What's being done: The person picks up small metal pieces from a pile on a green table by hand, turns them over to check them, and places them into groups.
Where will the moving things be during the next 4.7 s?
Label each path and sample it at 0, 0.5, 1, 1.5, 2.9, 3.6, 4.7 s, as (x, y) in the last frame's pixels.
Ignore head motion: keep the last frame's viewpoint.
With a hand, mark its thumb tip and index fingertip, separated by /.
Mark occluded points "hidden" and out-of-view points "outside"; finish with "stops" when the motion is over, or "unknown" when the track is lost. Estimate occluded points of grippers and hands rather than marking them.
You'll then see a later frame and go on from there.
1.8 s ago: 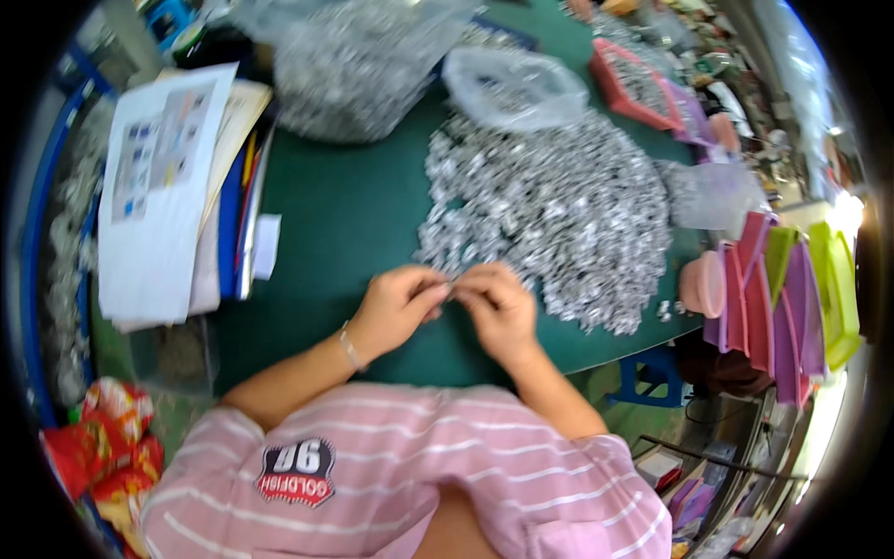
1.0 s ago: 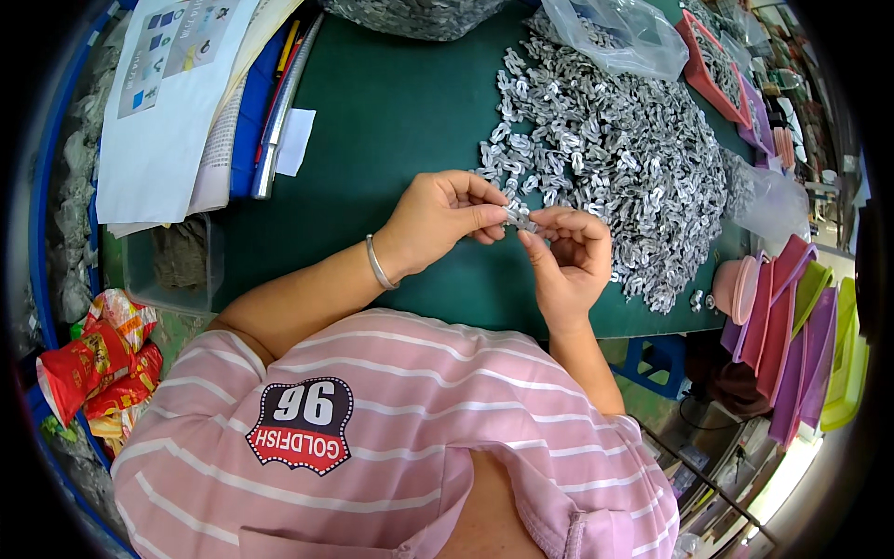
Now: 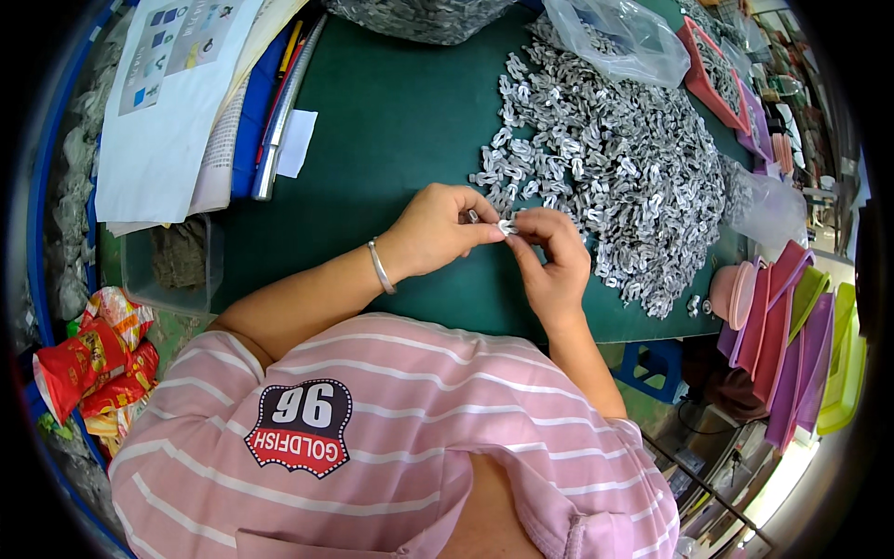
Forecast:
bunch of small metal pieces: (472, 215) (472, 209) (453, 185) (469, 203) (471, 212) (455, 208) (454, 204)
left hand: (498, 236)/(492, 228) (502, 229)/(504, 219) (483, 181)/(482, 186) (505, 210)/(498, 207) (506, 229)/(502, 212) (479, 178)/(480, 183) (477, 172)/(479, 175)
right hand: (515, 234)/(522, 223) (521, 245)/(553, 228) (503, 222)/(520, 208) (512, 230)/(518, 217) (522, 236)/(532, 222) (528, 223)/(537, 215) (504, 214)/(517, 197)

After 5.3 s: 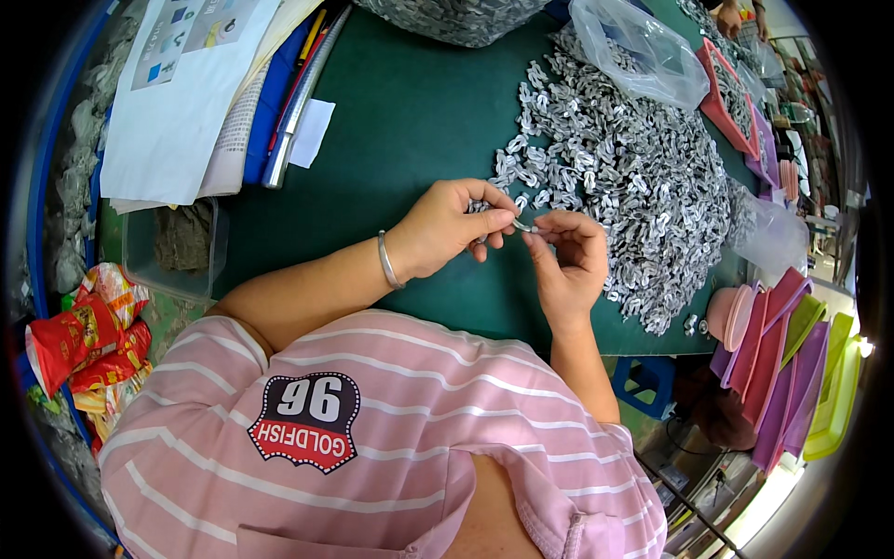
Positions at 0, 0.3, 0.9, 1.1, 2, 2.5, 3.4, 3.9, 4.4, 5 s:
large clear bag of metal pieces: (448, 20) (448, 20) (448, 20) (448, 20) (448, 20) outside outside stops
bunch of small metal pieces: (478, 210) (472, 224) (468, 188) (482, 206) hidden hidden hidden hidden hidden hidden
left hand: (511, 219)/(513, 213) (509, 208)/(518, 202) (496, 184)/(501, 184) (513, 218)/(513, 206) (541, 16)/(552, 16) outside outside outside outside outside
right hand: (531, 235)/(551, 220) (541, 227)/(557, 216) (540, 220)/(535, 214) (536, 224)/(534, 219) (508, 221)/(512, 217) (508, 217)/(514, 213) outside outside outside outside

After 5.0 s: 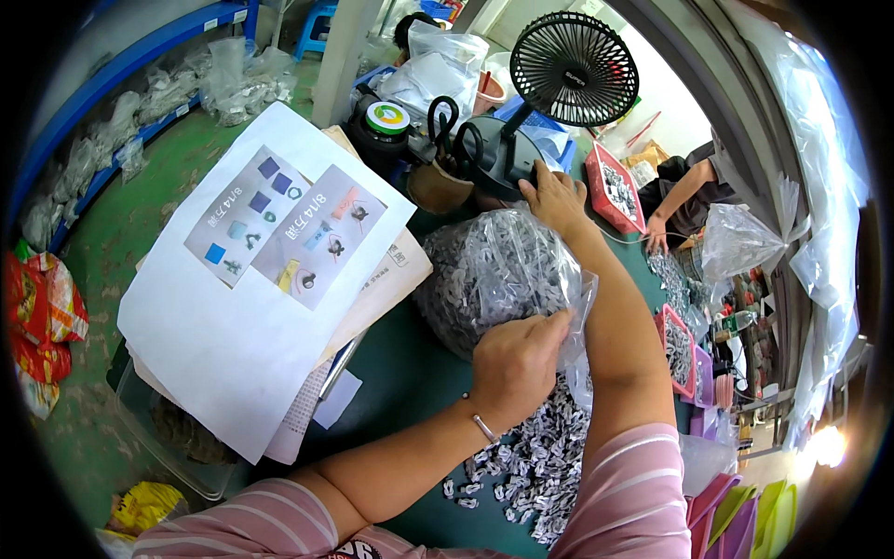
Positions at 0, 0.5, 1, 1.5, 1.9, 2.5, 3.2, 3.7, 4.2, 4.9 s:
large clear bag of metal pieces: (500, 277) (507, 282) (521, 279) (502, 317) stops
small metal piece: hidden hidden hidden hidden (456, 494) (471, 504) (483, 521) (473, 509) hidden hidden
bunch of small metal pieces: hidden hidden hidden hidden hidden hidden hidden hidden (462, 504) (439, 486)
left hand: (558, 331)/(566, 315) (557, 328)/(568, 312) (548, 312)/(546, 303) (555, 485)/(564, 476) (440, 497)/(459, 467) (464, 510)/(461, 500) (470, 516)/(479, 506) (474, 507)/(473, 504) (481, 513)/(476, 510) (468, 466)/(467, 476)
right hand: (521, 183)/(539, 163) (581, 174)/(564, 183) (532, 468)/(547, 441) (482, 511)/(483, 492) (507, 514)/(508, 506) (476, 522)/(485, 522) (487, 536)/(510, 534) (509, 511)/(516, 506) (500, 520)/(515, 518) (477, 505)/(483, 499)

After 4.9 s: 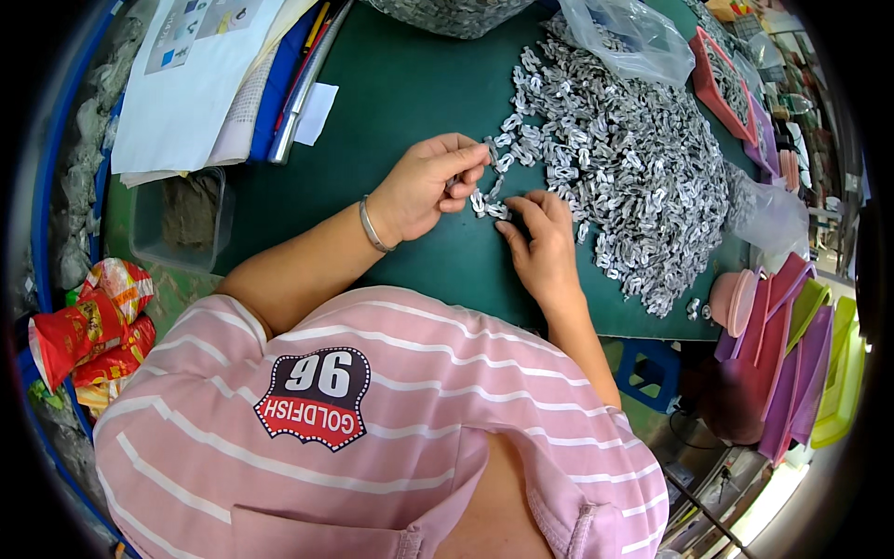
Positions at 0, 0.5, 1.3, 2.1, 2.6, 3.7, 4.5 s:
small metal piece: hidden hidden (504, 191) (485, 170) hidden hidden hidden
small metal piece: hidden hidden hidden hidden (495, 202) (510, 190) hidden
bunch of small metal pieces: (454, 182) (472, 188) (457, 173) (471, 181) (468, 169) (466, 184) (447, 177)
left hand: (480, 147)/(484, 163) (504, 198)/(502, 197) (490, 178)/(485, 176) (472, 155)/(489, 157) (467, 150)/(494, 139) (492, 195)/(495, 191) (458, 149)/(469, 155)
right hand: (518, 217)/(522, 205) (515, 225)/(531, 217) (515, 201)/(520, 195) (514, 203)/(520, 195) (506, 203)/(510, 197) (524, 178)/(519, 166) (554, 136)/(557, 127)

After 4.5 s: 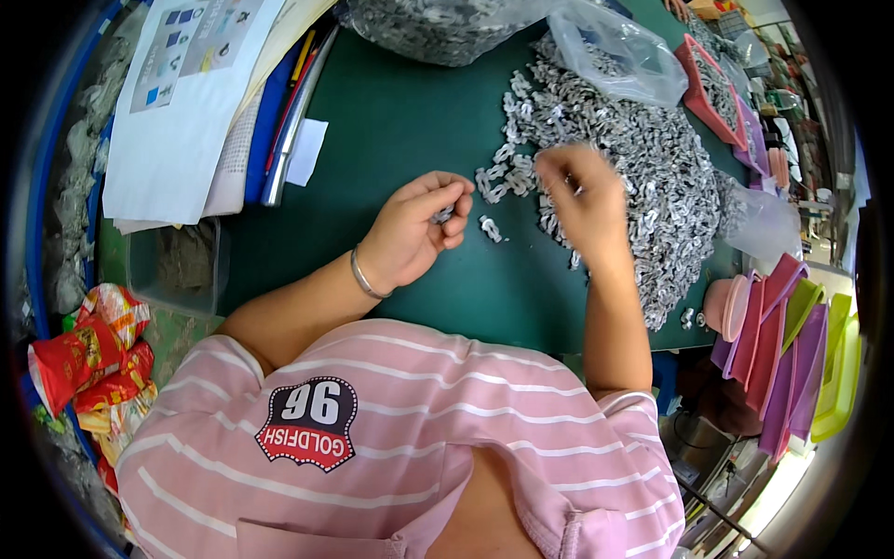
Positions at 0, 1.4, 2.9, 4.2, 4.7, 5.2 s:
small metal piece: hidden hidden (495, 172) (497, 171) (490, 193) (499, 221)
left hand: (454, 185)/(465, 191) (488, 231)/(492, 222) (462, 192)/(482, 195) (464, 183)/(474, 191) (476, 206)/(476, 194) (488, 223)/(488, 209)
right hand: (549, 168)/(552, 159) (517, 255)/(553, 233) (520, 214)/(531, 199) (513, 193)/(514, 185) (505, 198)/(505, 188) (510, 233)/(530, 216)

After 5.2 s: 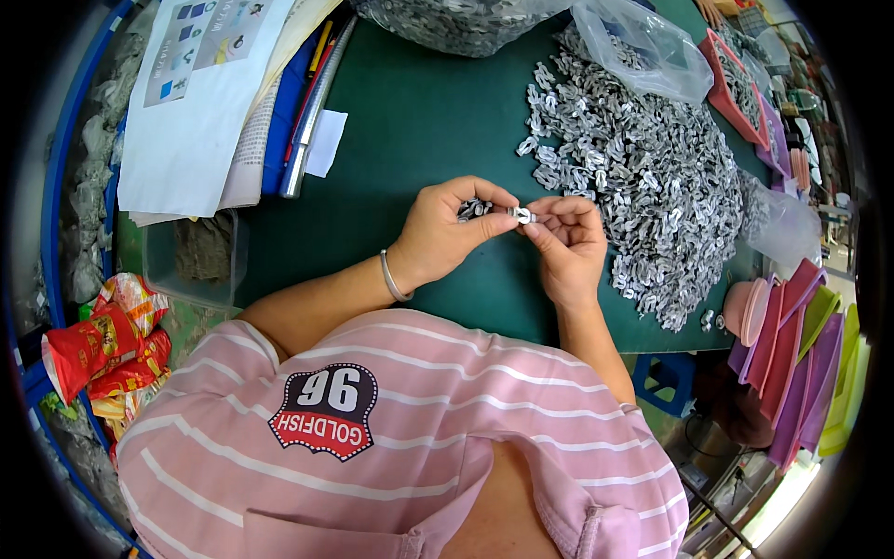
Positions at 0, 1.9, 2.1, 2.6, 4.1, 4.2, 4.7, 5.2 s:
bunch of small metal pieces: (475, 210) (476, 215) (472, 208) (464, 217) (495, 219) hidden hidden hidden
handful of small metal pieces: hidden hidden hidden hidden hidden (604, 191) (630, 209) (636, 212)
left hand: (510, 217)/(510, 203) (513, 227)/(509, 205) (505, 217)/(505, 206) (481, 179)/(500, 190) (520, 203)/(520, 214) (526, 204)/(519, 214) (518, 201)/(505, 209) (512, 203)/(499, 211)
right hand: (532, 228)/(552, 211) (516, 221)/(524, 212) (514, 225)/(527, 204) (571, 191)/(577, 185) (576, 226)/(577, 208) (591, 208)/(588, 191) (619, 216)/(631, 187) (656, 197)/(643, 197)

